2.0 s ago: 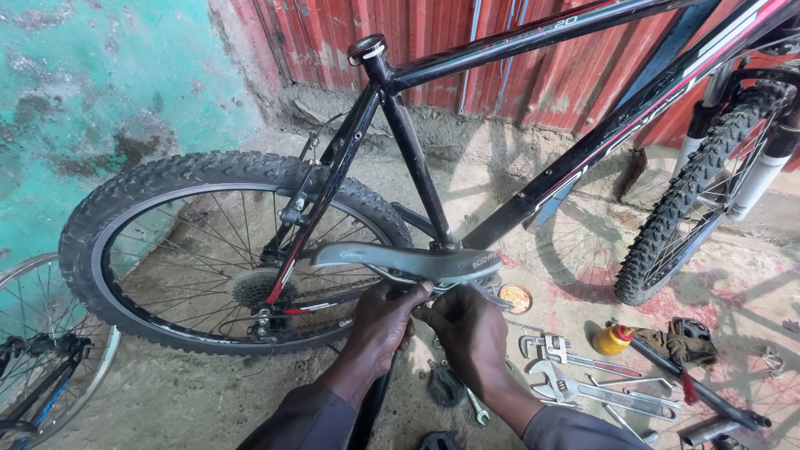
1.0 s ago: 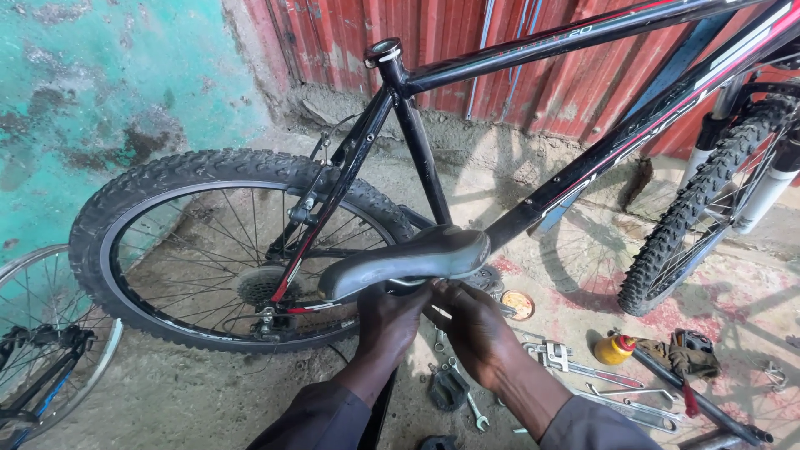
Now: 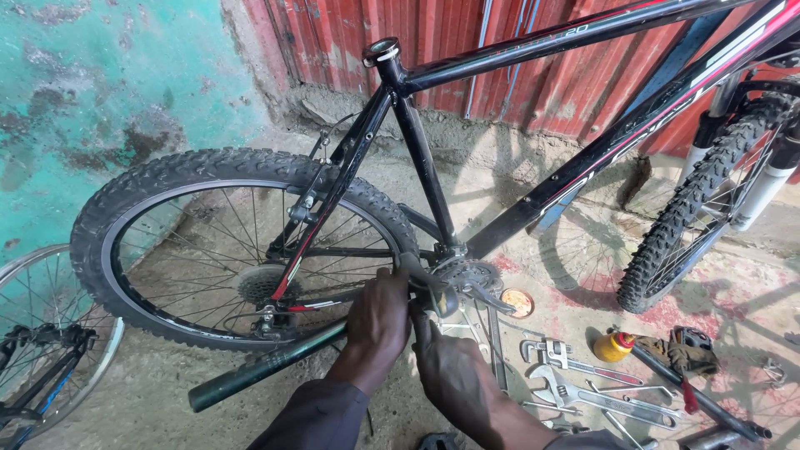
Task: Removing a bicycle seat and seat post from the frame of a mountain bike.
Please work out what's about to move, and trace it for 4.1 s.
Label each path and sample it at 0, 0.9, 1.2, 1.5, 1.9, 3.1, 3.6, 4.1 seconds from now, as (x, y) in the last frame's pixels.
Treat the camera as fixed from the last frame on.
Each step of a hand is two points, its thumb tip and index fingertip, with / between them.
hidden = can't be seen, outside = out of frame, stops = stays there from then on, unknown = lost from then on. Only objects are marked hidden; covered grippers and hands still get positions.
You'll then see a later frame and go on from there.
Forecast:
grey and black bicycle saddle: (425, 283) (438, 285) (424, 271) (390, 240) (392, 247) (402, 275) (394, 312) (408, 387)
black seat post with clamp: (294, 354) (306, 356) (314, 360) (376, 377) (428, 381) (438, 372) (457, 364) (470, 364)
left hand: (400, 280)/(397, 285) (413, 290)/(412, 286) (407, 261)/(413, 287) (414, 270)/(400, 251) (420, 265)/(416, 259) (370, 265)/(398, 271) (387, 283)/(389, 300) (382, 339)/(372, 343)
right hand: (444, 338)/(438, 313) (440, 307)/(421, 284) (418, 330)/(414, 285) (421, 308)/(429, 294) (404, 305)/(429, 247) (407, 335)/(405, 343) (426, 325)/(427, 337) (439, 319)/(445, 343)

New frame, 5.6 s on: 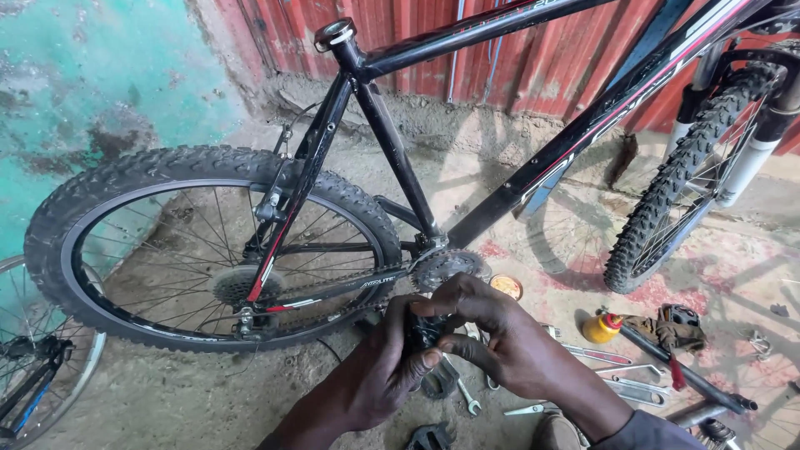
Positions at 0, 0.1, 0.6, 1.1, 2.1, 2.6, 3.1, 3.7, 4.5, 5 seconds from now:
black seat post with clamp: (410, 344) (410, 344) (333, 365) (336, 373) (337, 369) (399, 337) (388, 359) (406, 343) (374, 361) (419, 331)
left hand: (431, 343)/(428, 314) (432, 344)/(427, 310) (437, 349)/(411, 280) (434, 346)/(417, 294) (426, 348)/(414, 298) (410, 324)/(418, 315) (402, 299)/(410, 292) (371, 270)/(384, 269) (395, 291)/(415, 278) (440, 347)/(432, 344)
right hand: (440, 347)/(414, 312) (441, 343)/(417, 307) (432, 340)/(421, 301) (439, 339)/(428, 300) (436, 339)/(425, 308) (454, 319)/(440, 292) (445, 313)/(433, 287) (403, 349)/(390, 332) (436, 330)/(423, 355) (460, 307)/(449, 303)

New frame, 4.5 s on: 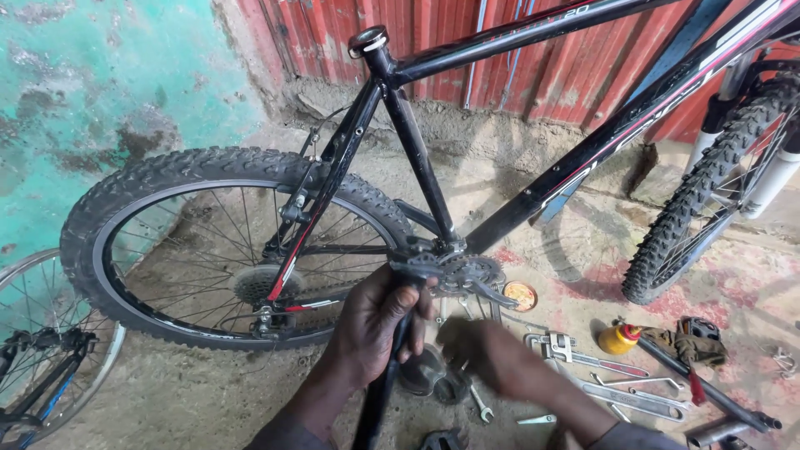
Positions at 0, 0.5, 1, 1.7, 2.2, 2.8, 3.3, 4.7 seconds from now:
black seat post with clamp: (390, 363) (433, 334) (435, 342) (439, 342) (453, 364) (446, 343) (454, 348) (449, 314)
left hand: (412, 293)/(431, 282) (455, 351)/(446, 348) (445, 359)/(437, 338) (441, 364)/(445, 337) (460, 379)/(484, 375) (456, 348)/(469, 344) (468, 361)/(476, 366) (427, 305)/(440, 281)
right hand: (449, 334)/(435, 359) (475, 311)/(464, 307) (488, 333)/(465, 312) (484, 328)/(480, 330) (508, 338)/(492, 325) (494, 317)/(492, 320) (502, 321)/(479, 312) (453, 332)/(458, 324)

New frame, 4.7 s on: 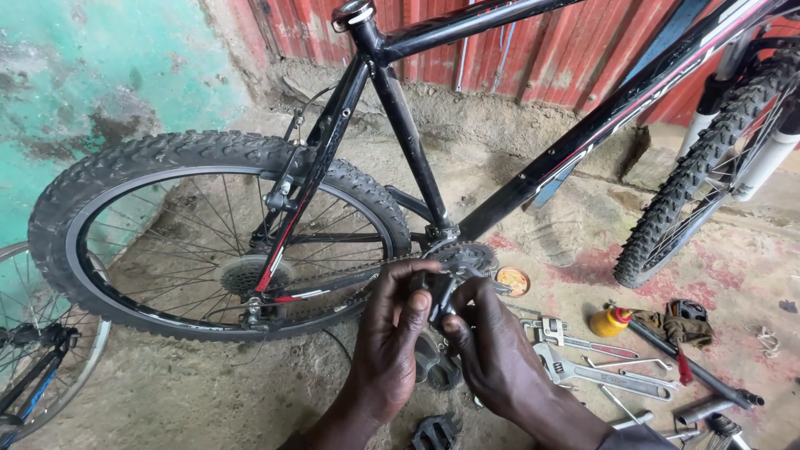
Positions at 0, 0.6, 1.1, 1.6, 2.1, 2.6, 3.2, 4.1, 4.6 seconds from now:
black seat post with clamp: (445, 304) (445, 317) (445, 313) (448, 315) (448, 317) (452, 320) (452, 322) (449, 319) (428, 309)
left hand: (422, 295)/(435, 270) (420, 315)/(422, 271) (418, 319)/(427, 278) (407, 306)/(409, 293) (423, 311)/(417, 297) (426, 318)/(429, 296) (419, 319)/(429, 295) (432, 316)/(436, 287) (427, 319)/(412, 292)
right hand: (449, 322)/(454, 313) (434, 339)/(441, 295) (438, 337)/(437, 297) (437, 337)/(442, 327) (441, 337)/(439, 294) (424, 353)/(431, 296) (428, 341)/(436, 295) (429, 334)/(430, 302) (425, 336)/(429, 298)

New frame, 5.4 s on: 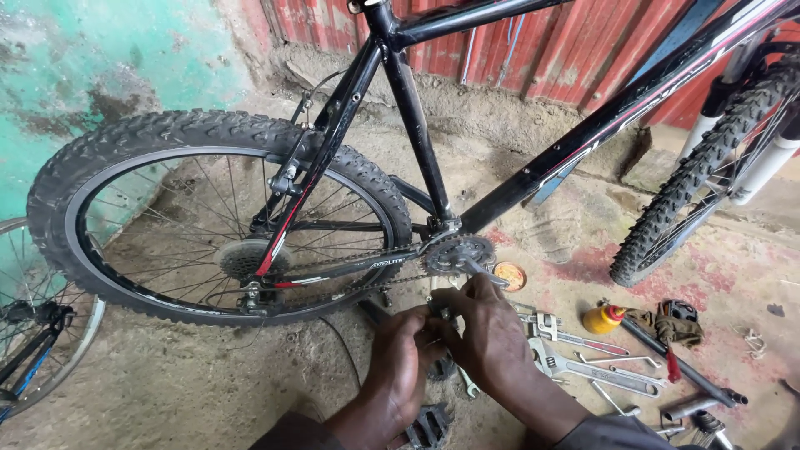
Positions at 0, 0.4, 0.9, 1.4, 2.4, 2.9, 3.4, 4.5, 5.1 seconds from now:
grey and black bicycle saddle: hidden hidden hidden hidden (415, 356) (427, 356) (446, 354) (462, 327) (458, 339)
black seat post with clamp: (440, 328) (448, 305) (436, 319) (404, 372) (362, 353) (444, 338) (344, 254) (314, 320) (307, 314)
left hand: (421, 315)/(442, 314) (439, 311)/(426, 308) (465, 340)/(464, 293) (435, 286)/(474, 303) (394, 284)/(420, 283) (444, 342)/(460, 348) (392, 242)/(380, 231) (430, 338)/(429, 296) (423, 353)/(416, 308)
right hand: (443, 324)/(438, 302) (448, 307)/(445, 288) (462, 315)/(461, 288) (469, 306)/(474, 283) (435, 373)/(435, 355) (420, 331)/(431, 324) (430, 318)/(424, 328) (449, 294)/(451, 295) (453, 314)/(445, 287)

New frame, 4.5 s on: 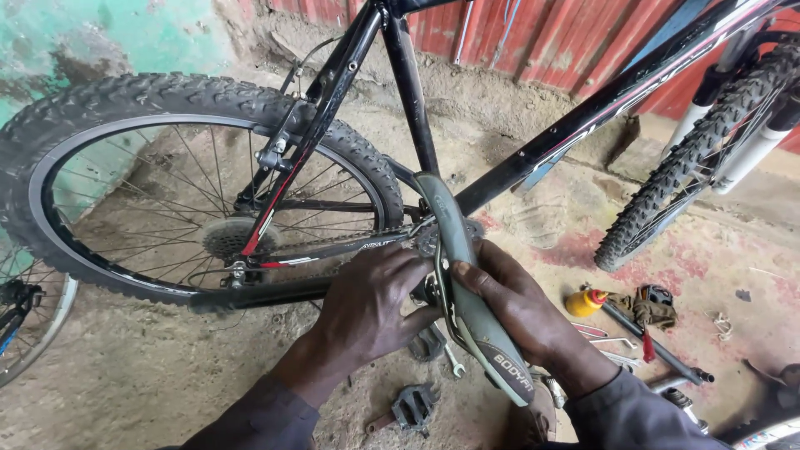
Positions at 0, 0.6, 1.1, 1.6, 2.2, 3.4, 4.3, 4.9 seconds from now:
grey and black bicycle saddle: (469, 294) (461, 308) (461, 311) (461, 312) (461, 317) (465, 319) stops
black seat post with clamp: (312, 289) (306, 282) (306, 287) (302, 292) (304, 298) (303, 326) (311, 312) (302, 316)
left hand: (431, 308)/(431, 267) (423, 323)/(417, 278) (423, 324)/(415, 266) (422, 321)/(419, 260) (420, 330)/(420, 258) (408, 308)/(411, 305) (408, 303)/(424, 285) (402, 323)/(420, 296)
right hand: (454, 262)/(453, 265) (455, 284)/(445, 259) (454, 285)/(453, 269) (453, 283)/(440, 272) (451, 288)/(435, 280) (434, 319)/(433, 300) (434, 321)/(434, 303) (431, 321)/(433, 307)

